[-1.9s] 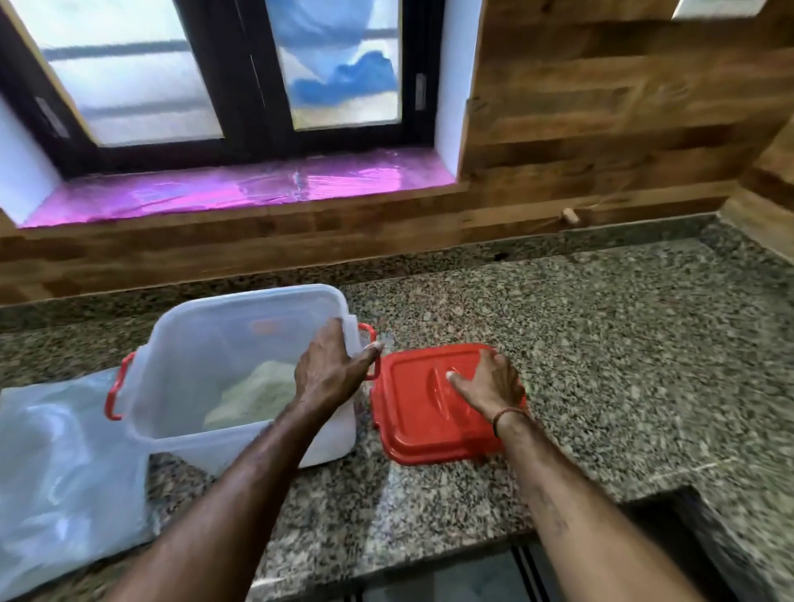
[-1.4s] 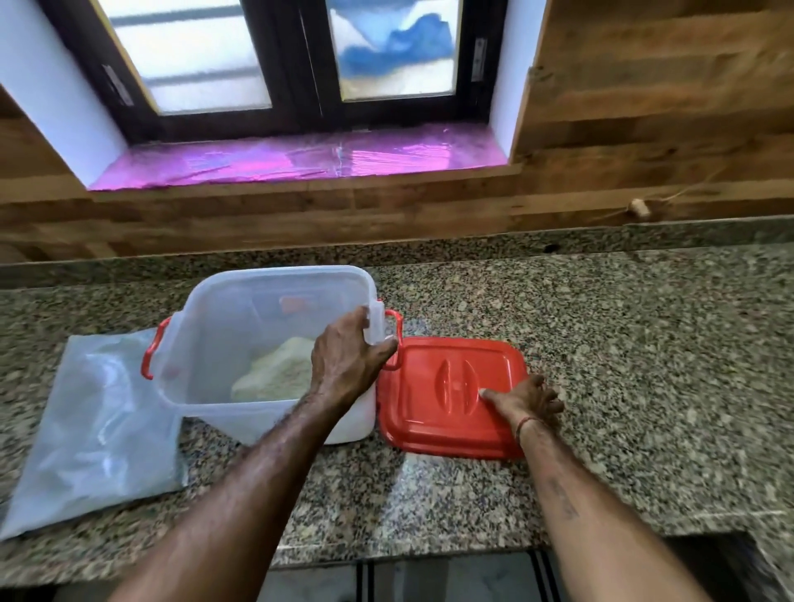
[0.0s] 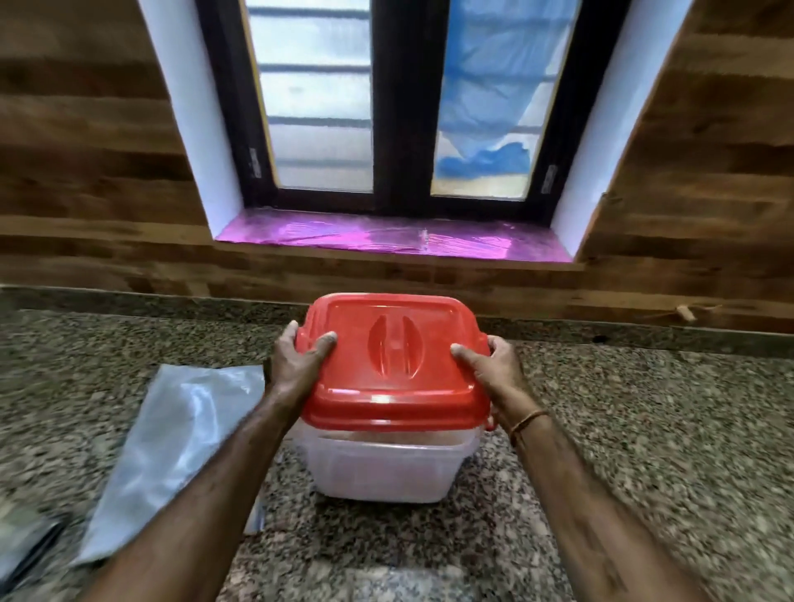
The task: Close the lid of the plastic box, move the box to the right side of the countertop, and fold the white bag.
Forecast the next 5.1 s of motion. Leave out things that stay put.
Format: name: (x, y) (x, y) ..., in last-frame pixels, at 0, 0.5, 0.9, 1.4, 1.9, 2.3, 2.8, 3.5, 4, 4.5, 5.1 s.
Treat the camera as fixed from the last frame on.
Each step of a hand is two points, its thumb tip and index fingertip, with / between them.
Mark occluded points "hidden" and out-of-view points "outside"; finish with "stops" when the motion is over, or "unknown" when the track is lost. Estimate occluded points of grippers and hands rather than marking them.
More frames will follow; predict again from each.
red plastic lid: (393, 355) (382, 380) (385, 382) (382, 381) (388, 366) (411, 300) (414, 291) (425, 289) stops
translucent plastic box with red latches: (388, 449) (388, 449) (388, 449) (367, 465) (378, 444) (406, 361) (409, 353) (422, 344) stops
white plastic bag: (177, 453) (177, 453) (177, 453) (177, 453) (177, 453) (177, 453) (177, 453) (177, 453) (196, 459) (196, 461) (202, 462)
left hand: (340, 332)/(303, 323) (321, 356)/(293, 340) (326, 363)/(282, 348) (313, 360)/(302, 357) (328, 350)/(313, 355) (370, 290)/(358, 291) (374, 273)/(341, 273) (165, 423)/(135, 433) (141, 455)/(119, 475) (127, 462)/(120, 471) (168, 415)/(166, 418)
right hand: (451, 349)/(466, 342) (447, 367)/(462, 365) (442, 374)/(476, 371) (454, 366)/(473, 367) (450, 356)/(451, 374) (459, 291)/(466, 308) (461, 280)/(479, 286) (253, 417)/(277, 428) (225, 424)/(255, 427) (242, 425)/(247, 435) (259, 376)/(253, 400)

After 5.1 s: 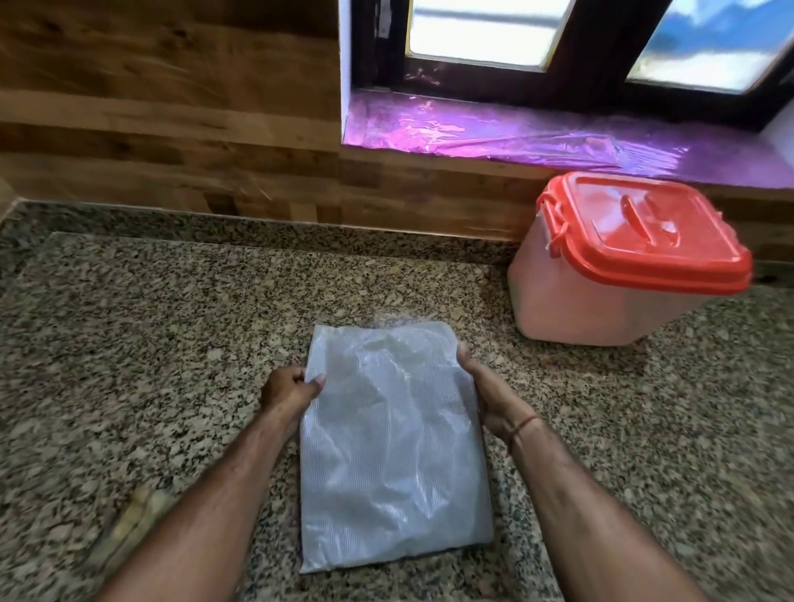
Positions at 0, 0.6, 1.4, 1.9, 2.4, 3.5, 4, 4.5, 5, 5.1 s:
white plastic bag: (392, 441) (374, 438) (386, 435) (389, 467) (378, 332) (389, 426) (387, 379) (357, 412) outside outside
left hand: (323, 380)/(320, 383) (321, 318)/(316, 346) (323, 366)/(312, 363) (318, 447)/(307, 440) (279, 348)/(277, 380) (371, 413)/(363, 413) (354, 369)/(333, 395) (318, 477)/(307, 471) outside outside
right hand: (457, 345)/(435, 367) (437, 318)/(433, 342) (449, 394)/(444, 388) (453, 427)/(460, 434) (474, 332)/(477, 352) (440, 411)/(433, 393) (445, 360)/(435, 386) (416, 446)/(423, 415) outside outside

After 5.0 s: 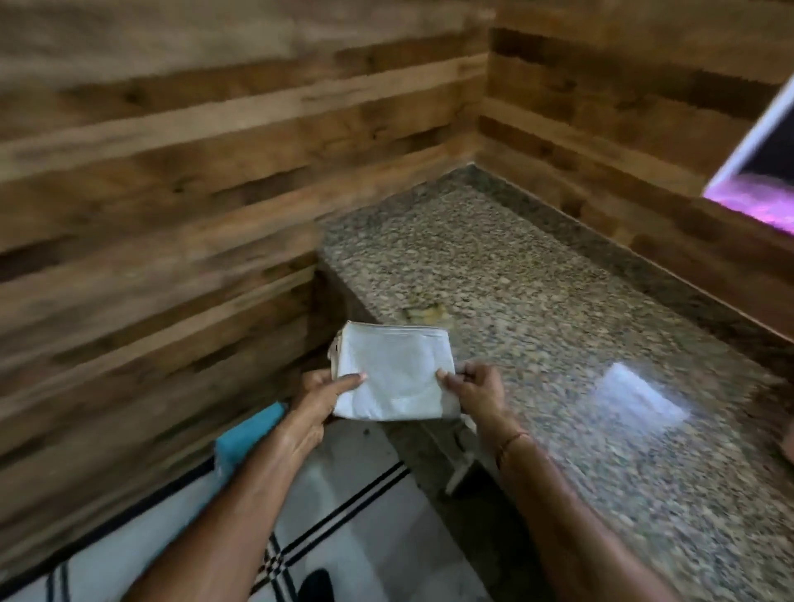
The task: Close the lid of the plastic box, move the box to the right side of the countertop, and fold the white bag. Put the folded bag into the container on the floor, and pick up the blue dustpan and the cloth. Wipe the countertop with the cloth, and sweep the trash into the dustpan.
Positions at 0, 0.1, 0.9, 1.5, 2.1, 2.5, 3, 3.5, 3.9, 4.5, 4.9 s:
white plastic bag: (395, 372) (346, 379) (203, 466) (216, 485) (259, 458) (267, 445) stops
blue dustpan: (248, 437) (248, 437) (248, 437) (268, 431) (308, 436) (286, 412) (317, 431) (377, 420) (388, 418) (410, 435) (447, 480)
checked yellow-grey cloth: (428, 318) (428, 318) (428, 318) (428, 318) (428, 318) (428, 318) (428, 318) (428, 318) (434, 341) (449, 336) (476, 379)
left hand: (367, 377)/(362, 378) (310, 391)/(306, 393) (170, 464)/(167, 470) (199, 485)/(195, 490) (255, 453)/(248, 454) (237, 420)/(231, 416) (288, 392)/(284, 374) (398, 350)/(391, 328) (439, 347)/(433, 322) (450, 342)/(451, 324) (479, 381)/(473, 373)
right hand: (440, 375)/(445, 382) (386, 379)/(391, 381) (241, 460)/(262, 454) (276, 470)/(277, 471) (316, 468)/(317, 472) (295, 439)/(298, 455) (314, 468)/(317, 481) (380, 458)/(377, 474) (388, 458)/(384, 466) (395, 476)/(389, 484) (423, 523)/(416, 526)

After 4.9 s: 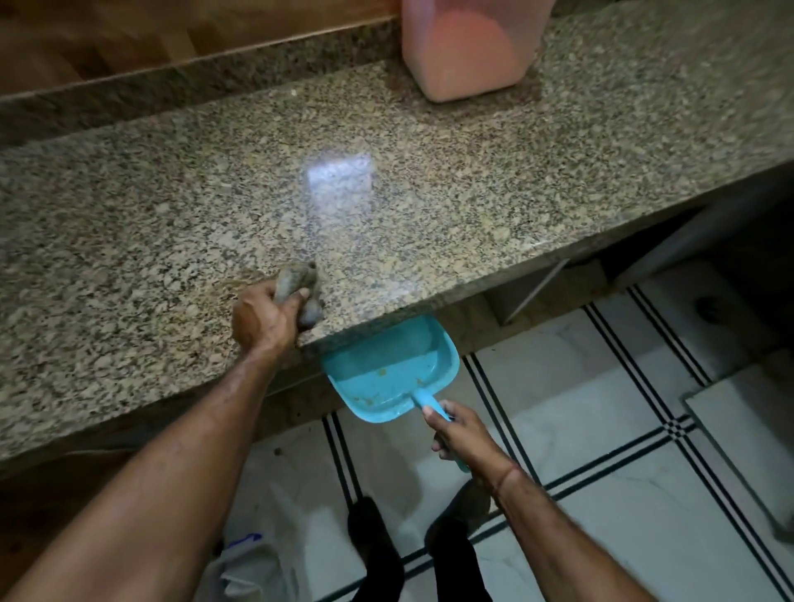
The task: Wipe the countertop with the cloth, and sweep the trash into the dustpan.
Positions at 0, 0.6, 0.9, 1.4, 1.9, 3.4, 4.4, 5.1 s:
blue dustpan: (391, 367) (473, 325) (499, 312) (521, 300) (538, 284) (582, 273) (604, 276) (593, 287)
checked yellow-grey cloth: (296, 292) (351, 243) (418, 236) (417, 221) (464, 173) (552, 113) (646, 187) (590, 213)
left hand: (304, 288)/(288, 291) (367, 238)/(349, 234) (433, 224)/(413, 220) (434, 219)/(419, 218) (479, 163)/(471, 170) (577, 106)/(563, 112) (665, 180)/(652, 185) (605, 214)/(595, 216)
right hand: (424, 408)/(422, 416) (501, 357)/(494, 362) (523, 346)/(515, 353) (541, 337)/(543, 343) (554, 317)/(553, 322) (609, 291)/(608, 309) (647, 315)/(651, 319) (630, 330)/(634, 337)

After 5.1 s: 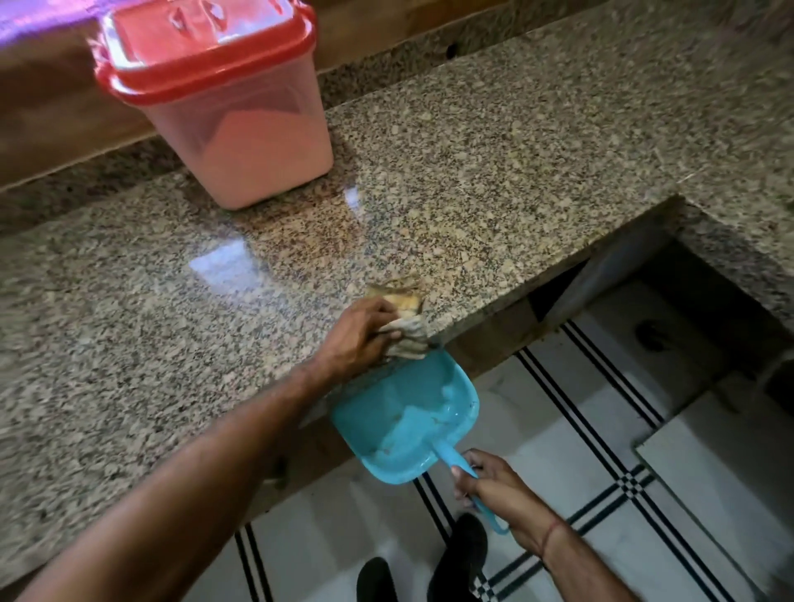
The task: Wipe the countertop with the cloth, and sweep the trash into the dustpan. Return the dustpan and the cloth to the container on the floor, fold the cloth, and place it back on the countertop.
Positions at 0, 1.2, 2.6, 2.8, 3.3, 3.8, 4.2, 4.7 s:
blue dustpan: (406, 416) (329, 463) (333, 477) (351, 486) (275, 578) outside outside outside
checked yellow-grey cloth: (399, 320) (289, 368) (276, 390) (327, 420) (182, 586) outside outside outside
left hand: (396, 333)/(394, 331) (276, 369)/(279, 371) (271, 404)/(274, 381) (321, 438)/(328, 426) (153, 586)/(182, 593) outside outside outside
right hand: (450, 471)/(456, 480) (351, 531)/(354, 540) (363, 539)/(366, 546) (383, 545)/(386, 551) outside outside outside outside

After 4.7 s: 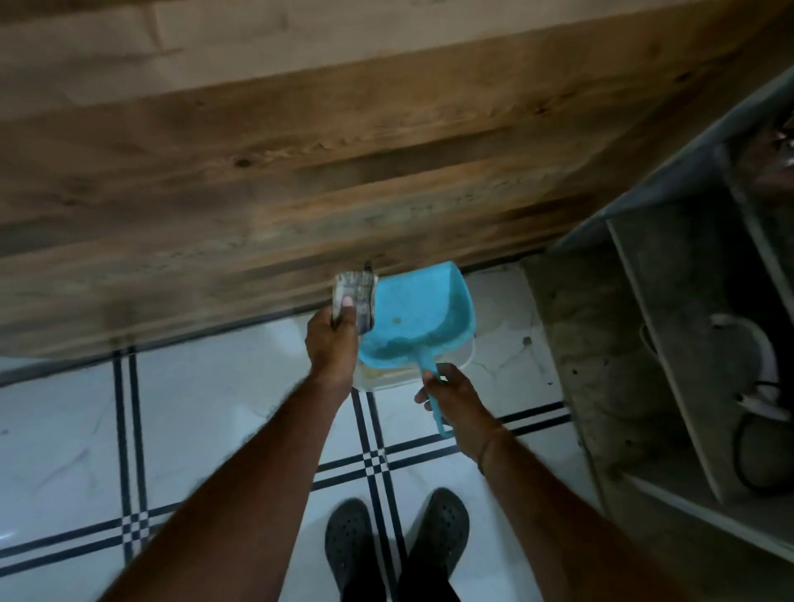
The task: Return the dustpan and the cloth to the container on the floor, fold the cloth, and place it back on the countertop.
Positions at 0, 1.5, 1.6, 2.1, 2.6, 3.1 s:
blue dustpan: (416, 318) (409, 345) (409, 345) (409, 345) hidden hidden

